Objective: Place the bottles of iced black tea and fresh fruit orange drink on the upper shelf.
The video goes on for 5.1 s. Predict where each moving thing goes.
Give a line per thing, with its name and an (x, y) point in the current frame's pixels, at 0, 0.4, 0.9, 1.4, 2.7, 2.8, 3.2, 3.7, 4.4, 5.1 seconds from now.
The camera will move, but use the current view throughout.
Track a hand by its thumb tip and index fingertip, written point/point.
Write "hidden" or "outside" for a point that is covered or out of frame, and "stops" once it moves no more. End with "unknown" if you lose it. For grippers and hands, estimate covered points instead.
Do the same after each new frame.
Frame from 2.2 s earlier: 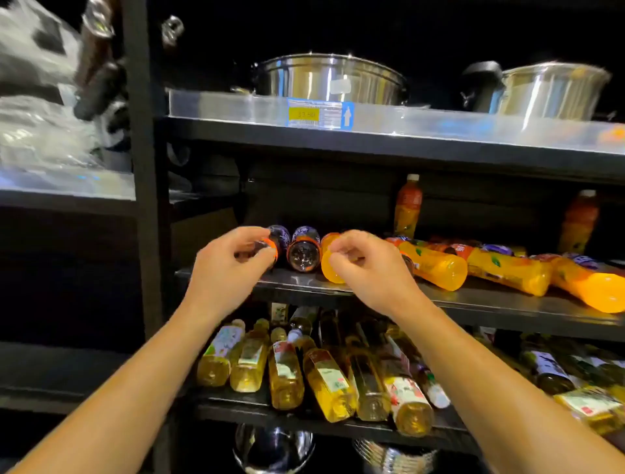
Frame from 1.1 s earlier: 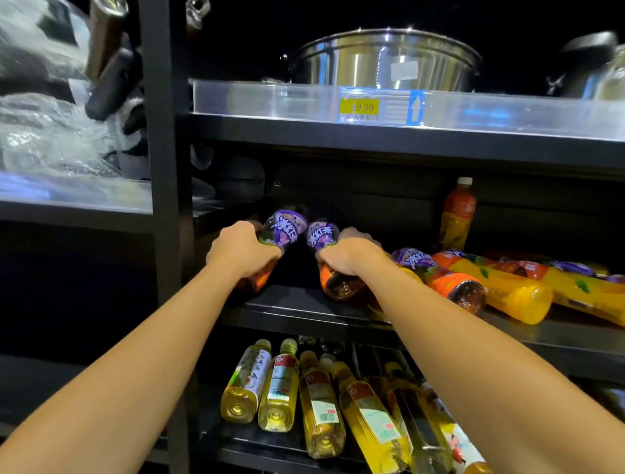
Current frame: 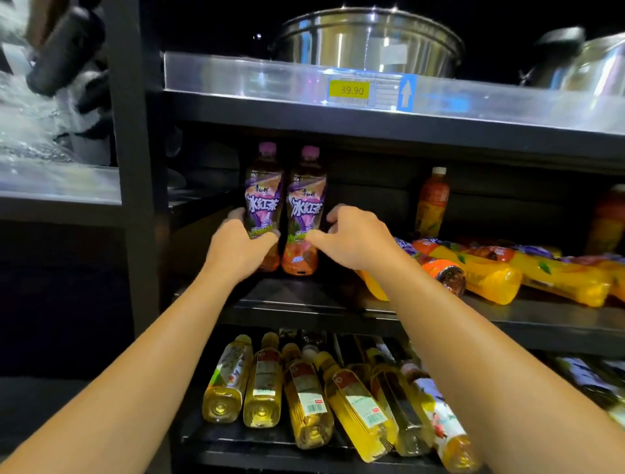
orange drink bottle: (374, 283) (388, 271) (398, 267) (406, 230) (407, 209) (407, 209) (407, 209) (407, 209) (407, 209) hidden
purple-label iced black tea bottle: (432, 269) (431, 271) (451, 262) (443, 229) (451, 219) stops
orange drink bottle: (471, 271) (471, 271) (471, 271) (471, 271) (450, 289) (443, 291) (437, 278) (410, 234) (387, 229) (377, 227)
purple-label iced black tea bottle: hidden hidden hidden hidden (487, 261) (487, 261) (458, 252) (461, 264) (453, 232) (434, 228)
left hand: (275, 230)/(248, 211) (387, 237)/(350, 238) (390, 253)/(377, 257) (389, 272)/(367, 200) (491, 258)/(444, 270) (483, 269)/(451, 276) (484, 261)/(452, 216) (426, 238)/(417, 174) (402, 249)/(381, 232) (566, 263)/(541, 237)
right hand: (305, 231)/(326, 223) (405, 261)/(426, 247) (428, 257)/(433, 268) (407, 271)/(412, 245) (504, 237)/(497, 250) (486, 243)/(484, 250) (443, 259)/(453, 253) (472, 279)/(466, 264) (446, 266)/(440, 245) (610, 255)/(604, 239)

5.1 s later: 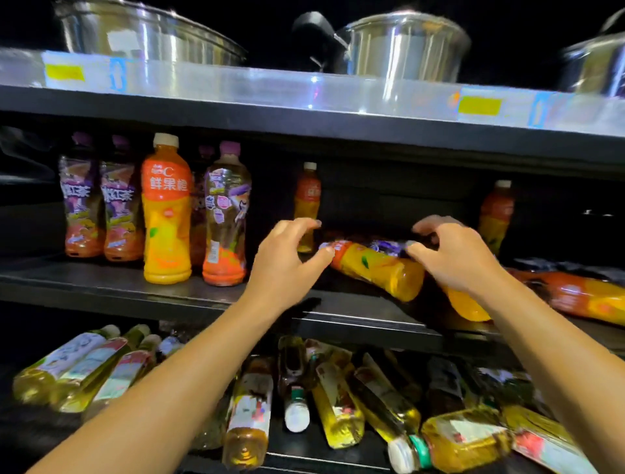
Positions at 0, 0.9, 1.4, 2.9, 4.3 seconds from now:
orange drink bottle: (376, 269) (326, 279) (325, 274) (303, 223) (292, 207)
orange drink bottle: (463, 297) (484, 291) (473, 288) (379, 228) (348, 221)
purple-label iced black tea bottle: (388, 248) (388, 248) (388, 248) (388, 248) (444, 242)
left hand: (331, 247)/(321, 222) (352, 264)/(350, 255) (351, 267)/(344, 234) (325, 252)/(284, 205) (447, 266)/(431, 219)
right hand: (404, 243)/(413, 228) (452, 288)/(447, 252) (440, 280)/(458, 260) (356, 268)/(376, 245) (492, 196)/(484, 199)

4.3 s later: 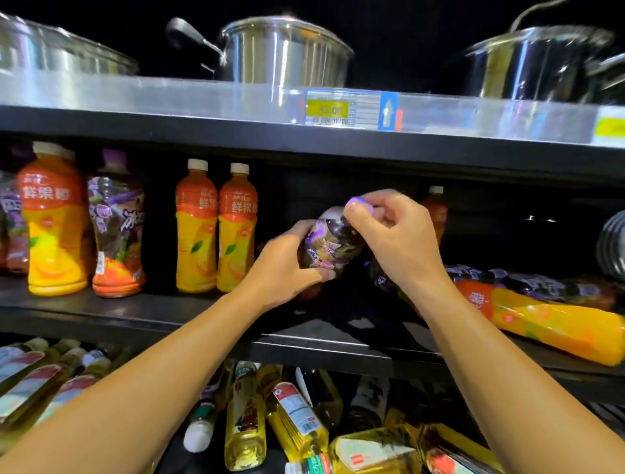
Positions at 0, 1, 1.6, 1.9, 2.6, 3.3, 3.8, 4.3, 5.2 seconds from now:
purple-label iced black tea bottle: (327, 249) (215, 241) (222, 238) (219, 233) (191, 237) stops
orange drink bottle: hidden (317, 279) (295, 243) (273, 240) (263, 239) stops
purple-label iced black tea bottle: (391, 281) (391, 281) (391, 281) (391, 281) (391, 281) (380, 307) (366, 271) (343, 249) (332, 241)
orange drink bottle: (537, 321) (537, 321) (537, 321) (537, 321) (537, 321) (545, 315) (496, 288) (443, 258) (368, 241)
left hand: (335, 275)/(324, 226) (219, 236)/(213, 221) (216, 262)/(210, 248) (215, 260)/(203, 244) (411, 285)/(399, 263) (436, 301)/(401, 300) (383, 272)/(359, 234) (360, 281)/(343, 250) (386, 251)/(361, 214)
right hand: (351, 200)/(351, 204) (305, 279)/(321, 269) (277, 252)/(313, 224) (251, 242)/(294, 221) (495, 284)/(511, 259) (507, 328)/(512, 289) (479, 315)/(489, 267) (427, 272)/(434, 251) (425, 258)/(436, 230)

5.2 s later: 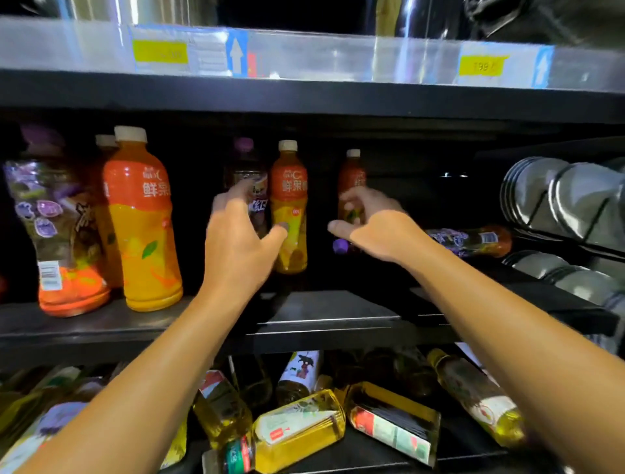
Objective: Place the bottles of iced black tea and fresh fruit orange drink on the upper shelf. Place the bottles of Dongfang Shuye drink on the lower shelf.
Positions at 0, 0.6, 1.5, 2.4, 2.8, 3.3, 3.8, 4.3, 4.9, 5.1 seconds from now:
purple-label iced black tea bottle: hidden (385, 240) (374, 224) (382, 247) stops
purple-label iced black tea bottle: (459, 242) (450, 246) (451, 214) (449, 246) stops
square yellow tea bottle with red and white label: (393, 422) (393, 422) (393, 422) (393, 422) (393, 422) (392, 408) (414, 388) (423, 383) (460, 370) (461, 371)
round tea bottle with white floral label: (480, 399) (480, 399) (480, 399) (480, 399) (480, 399) (480, 399) (474, 392) (493, 381) (490, 357) (480, 354)
left hand: (282, 220)/(251, 182) (377, 255)/(360, 228) (403, 168)/(386, 164) (444, 277)/(428, 238) (419, 434)/(400, 399) (399, 413)/(392, 417) (440, 415)/(407, 374) (446, 418)/(415, 376) (485, 400)/(448, 391) (471, 404)/(440, 388)
right hand: (328, 223)/(341, 194) (444, 269)/(434, 220) (440, 191)/(444, 194) (503, 286)/(518, 248) (429, 424)/(432, 382) (416, 451)/(416, 419) (465, 403)/(490, 408) (487, 414)/(510, 381) (488, 394)/(494, 363) (485, 396)/(476, 359)

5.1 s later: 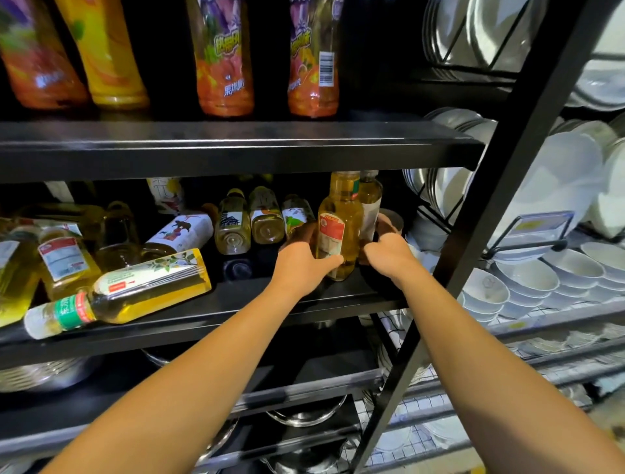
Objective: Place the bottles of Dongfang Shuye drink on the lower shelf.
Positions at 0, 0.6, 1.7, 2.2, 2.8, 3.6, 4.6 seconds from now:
square yellow tea bottle with green neck band: (232, 223) (232, 223) (227, 239) (223, 232) (217, 265) (309, 245) (311, 228)
round tea bottle with white and orange label: (298, 217) (298, 217) (285, 252) (289, 269) (289, 285) (387, 254) (366, 229)
left hand: (341, 255)/(319, 245) (290, 254)/(277, 253) (237, 230)/(223, 228) (241, 219)/(214, 221) (207, 272)/(219, 269) (323, 292)/(302, 251) (252, 277)/(234, 240)
right hand: (363, 250)/(367, 220) (318, 260)/(320, 245) (269, 264)/(297, 249) (273, 270)/(305, 255) (288, 280)/(307, 270) (366, 285)/(394, 241) (310, 279)/(317, 257)

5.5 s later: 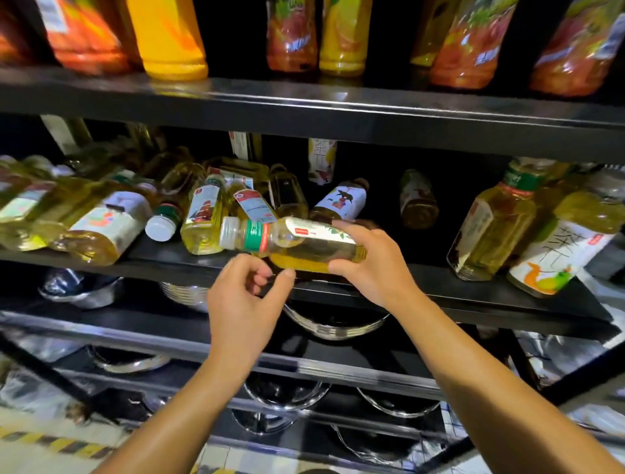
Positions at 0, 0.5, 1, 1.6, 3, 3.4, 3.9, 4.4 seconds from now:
square yellow tea bottle with white leaf label: (295, 242) (270, 219) (288, 213) (294, 213) (332, 201) stops
dark tea bottle with white animal label: (340, 202) (340, 202) (345, 205) (354, 216) (358, 186) stops
round tea bottle with white and green label: (417, 199) (417, 199) (417, 199) (417, 199) (402, 222) (399, 229) (399, 252) (396, 242)
square yellow tea bottle with red and pale blue label: (252, 206) (252, 206) (252, 206) (252, 206) (252, 206) (251, 208) (249, 235) (249, 235)
left hand: (289, 267)/(271, 270) (284, 229)/(271, 216) (303, 223)/(289, 208) (313, 235)/(282, 187) (342, 227)/(318, 197) (294, 246)/(282, 215) (268, 229)/(243, 218) (235, 256)/(217, 226)
right hand: (327, 263)/(333, 219) (324, 217)/(324, 196) (335, 224)/(334, 206) (344, 226)/(367, 209) (390, 246)/(407, 242) (389, 245)/(405, 255) (376, 252)/(408, 259) (376, 248)/(406, 237)

